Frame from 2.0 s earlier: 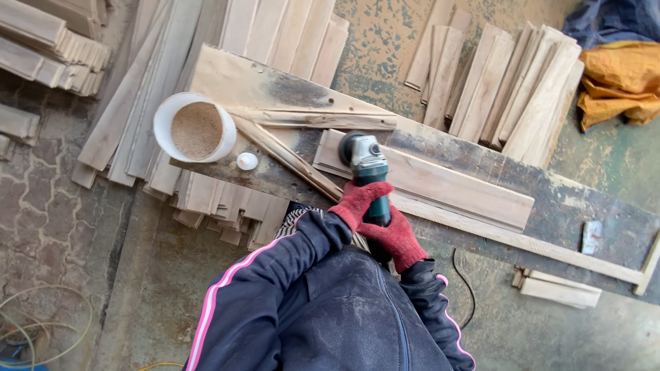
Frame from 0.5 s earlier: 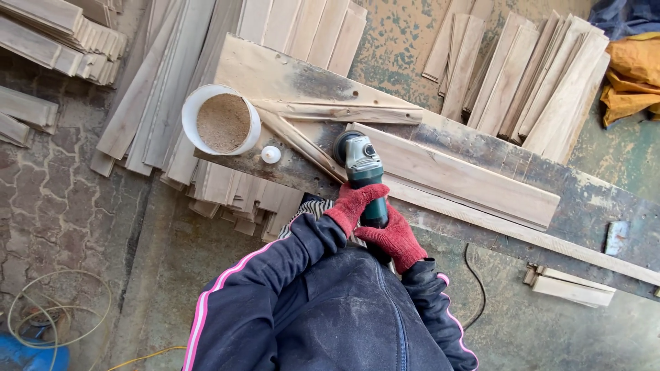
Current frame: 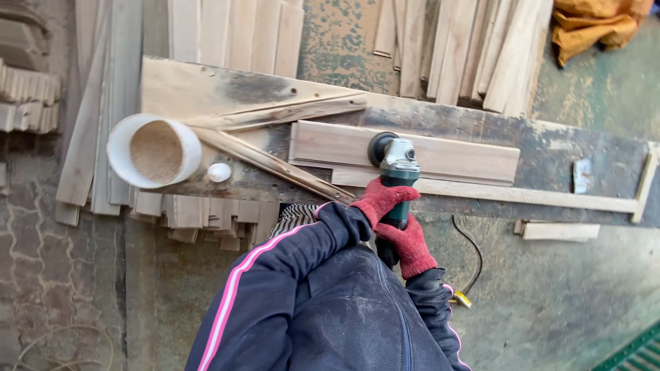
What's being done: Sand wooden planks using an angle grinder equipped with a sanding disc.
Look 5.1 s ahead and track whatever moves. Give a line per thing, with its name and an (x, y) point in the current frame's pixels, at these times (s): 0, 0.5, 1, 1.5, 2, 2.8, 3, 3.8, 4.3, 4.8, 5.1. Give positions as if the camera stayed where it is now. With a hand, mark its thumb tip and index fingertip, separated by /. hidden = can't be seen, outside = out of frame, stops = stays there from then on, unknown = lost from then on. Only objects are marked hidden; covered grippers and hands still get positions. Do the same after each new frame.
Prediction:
teal angle grinder with sanding disc: (397, 182) (375, 186) (365, 183) (338, 174) (408, 178) (325, 170) (358, 170) (378, 181) (331, 185) (419, 182) (449, 181)
left hand: (417, 193)/(403, 182) (398, 195)/(383, 188) (389, 193)/(375, 183) (365, 181)/(347, 174) (427, 188)/(412, 179) (349, 173)/(334, 171) (376, 175)/(364, 169) (401, 189)/(384, 180) (354, 187)/(336, 182) (441, 192)/(421, 183) (473, 190)/(449, 180)
right hand: (372, 226)/(388, 218) (355, 236)/(371, 221) (345, 235)/(363, 221) (327, 228)/(344, 206) (379, 219)/(394, 217) (318, 226)/(336, 208) (341, 221)/(358, 209) (354, 231)/(371, 220) (323, 238)/(337, 215) (397, 224)/(409, 216) (426, 222)/(437, 216)

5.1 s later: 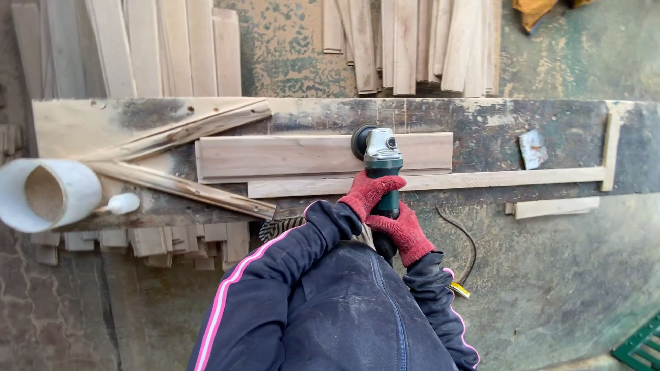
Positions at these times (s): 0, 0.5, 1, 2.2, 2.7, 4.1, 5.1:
teal angle grinder with sanding disc: (383, 174) (341, 183) (336, 190) (367, 190) (296, 180) (321, 182) (329, 186)
left hand: (405, 181)/(389, 173) (363, 186)/(348, 182) (358, 195)/(345, 188) (389, 198)/(375, 188) (318, 180)/(307, 177) (337, 181)/(330, 174) (347, 186)/(339, 178)
right hand: (360, 221)/(377, 212) (329, 237)/(343, 219) (325, 242)/(340, 225) (343, 237)/(359, 225) (289, 234)/(306, 216) (309, 218)/(323, 219) (314, 223)/(329, 222)

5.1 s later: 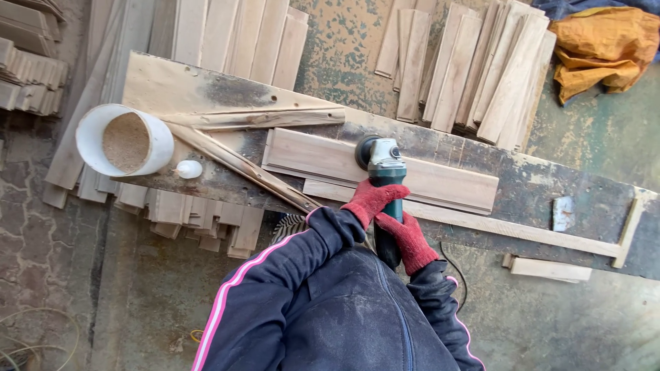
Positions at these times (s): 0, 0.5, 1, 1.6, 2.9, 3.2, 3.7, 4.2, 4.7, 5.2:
teal angle grinder with sanding disc: (387, 185) (355, 181) (390, 187) (398, 194) (411, 200) (401, 197) (331, 188) (385, 193) (546, 323) outside
pale grooved wooden plank: (382, 171) (382, 171) (382, 171) (382, 171) (382, 171) (382, 171) (382, 171) (382, 171) (382, 171) (412, 142)
left hand: (405, 190)/(392, 182) (377, 183)/(362, 177) (408, 191)/(395, 182) (416, 203)/(404, 192) (435, 209)/(419, 198) (422, 207)/(408, 197) (343, 189)/(336, 184) (396, 199)/(389, 190) (512, 283)/(512, 265) (409, 164)/(415, 117)
right hand: (370, 217)/(380, 221) (343, 216)/(355, 216) (373, 220)/(383, 221) (378, 227)/(387, 229) (386, 226)/(394, 232) (383, 229)/(390, 229) (324, 228)/(336, 223) (371, 225)/(377, 224) (521, 335)/(518, 304) outside

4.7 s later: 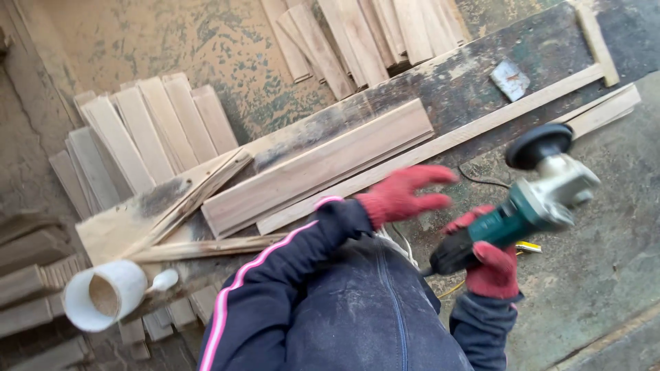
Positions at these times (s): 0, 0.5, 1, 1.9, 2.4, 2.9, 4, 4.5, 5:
teal angle grinder with sanding disc: (514, 214) (546, 324) (552, 323) (528, 190) (521, 182) (540, 185) (546, 232) (479, 204) (332, 227)
pale grooved wooden plank: (321, 167) (321, 128) (312, 77) (329, 175) (320, 168) (318, 169) (314, 184) (327, 179) (327, 179)
left hand: (454, 200)/(457, 178) (333, 147)/(308, 107) (308, 76)/(291, 78) (327, 186)/(332, 190) (324, 175)/(293, 153) (317, 179)/(297, 153) (429, 167)/(423, 145) (466, 230)/(478, 203) (343, 234)/(344, 212)
right hand: (491, 243)/(484, 211) (509, 330)/(519, 301) (517, 329)/(524, 300) (508, 224)/(496, 192) (505, 213)/(491, 184) (522, 214)/(510, 186) (526, 259)/(513, 230) (471, 243)/(455, 213) (335, 283)/(341, 262)

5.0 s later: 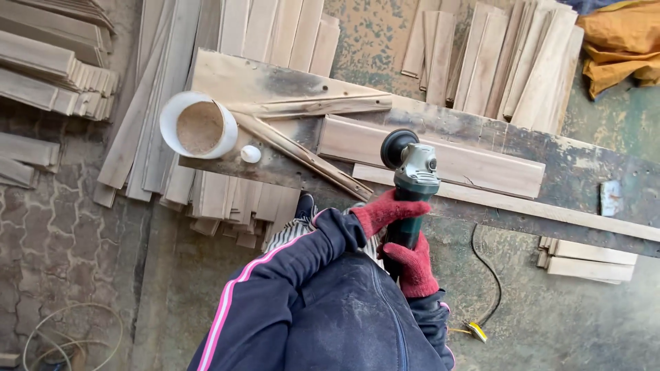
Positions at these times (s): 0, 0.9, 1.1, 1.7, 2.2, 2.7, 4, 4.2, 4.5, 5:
teal angle grinder with sanding disc: (411, 198) (470, 214) (468, 212) (467, 208) (474, 206) (477, 210) (416, 182) (413, 181) (400, 177) (371, 170)
left hand: (428, 209)/(423, 193) (366, 206)/(399, 238) (330, 182)/(403, 192) (325, 196)/(396, 217) (379, 252)/(402, 193) (397, 256)/(425, 215) (434, 199)/(421, 188) (430, 196)/(418, 188) (418, 189)/(408, 183) (394, 176)/(384, 173)
right hand: (382, 249)/(393, 234) (426, 264)/(432, 233) (424, 264)/(431, 231) (428, 264)/(431, 228) (432, 261)/(436, 226) (435, 263)/(439, 229) (396, 226)/(408, 220) (394, 226)/(407, 221) (383, 223)/(396, 218) (356, 216)/(372, 208)

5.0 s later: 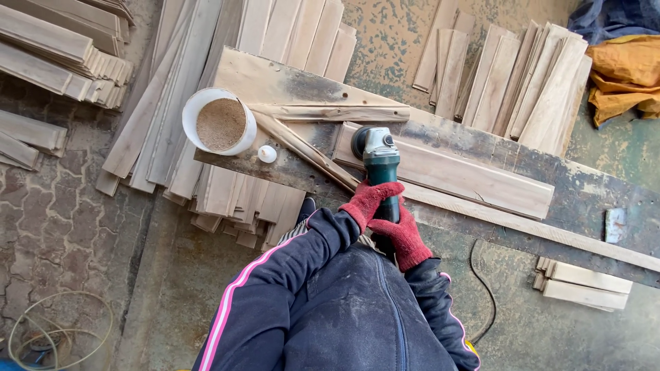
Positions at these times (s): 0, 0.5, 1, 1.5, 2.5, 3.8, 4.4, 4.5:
teal angle grinder with sanding disc: (382, 179) (383, 181) (373, 176) (371, 175) (423, 185) (419, 181) (368, 171) (369, 172)
left hand: (404, 186)/(392, 183) (404, 184)/(392, 182) (391, 176)/(381, 176) (391, 177)/(381, 177) (440, 193)/(428, 190) (435, 178)/(423, 177) (387, 163)/(376, 164) (389, 164)/(377, 165)
right hand: (367, 223)/(381, 216) (369, 222)/(383, 215) (361, 219)/(374, 212) (359, 219)/(373, 212) (401, 224)/(411, 221) (399, 219)/(408, 218) (354, 212)/(368, 208) (357, 211)/(370, 207)

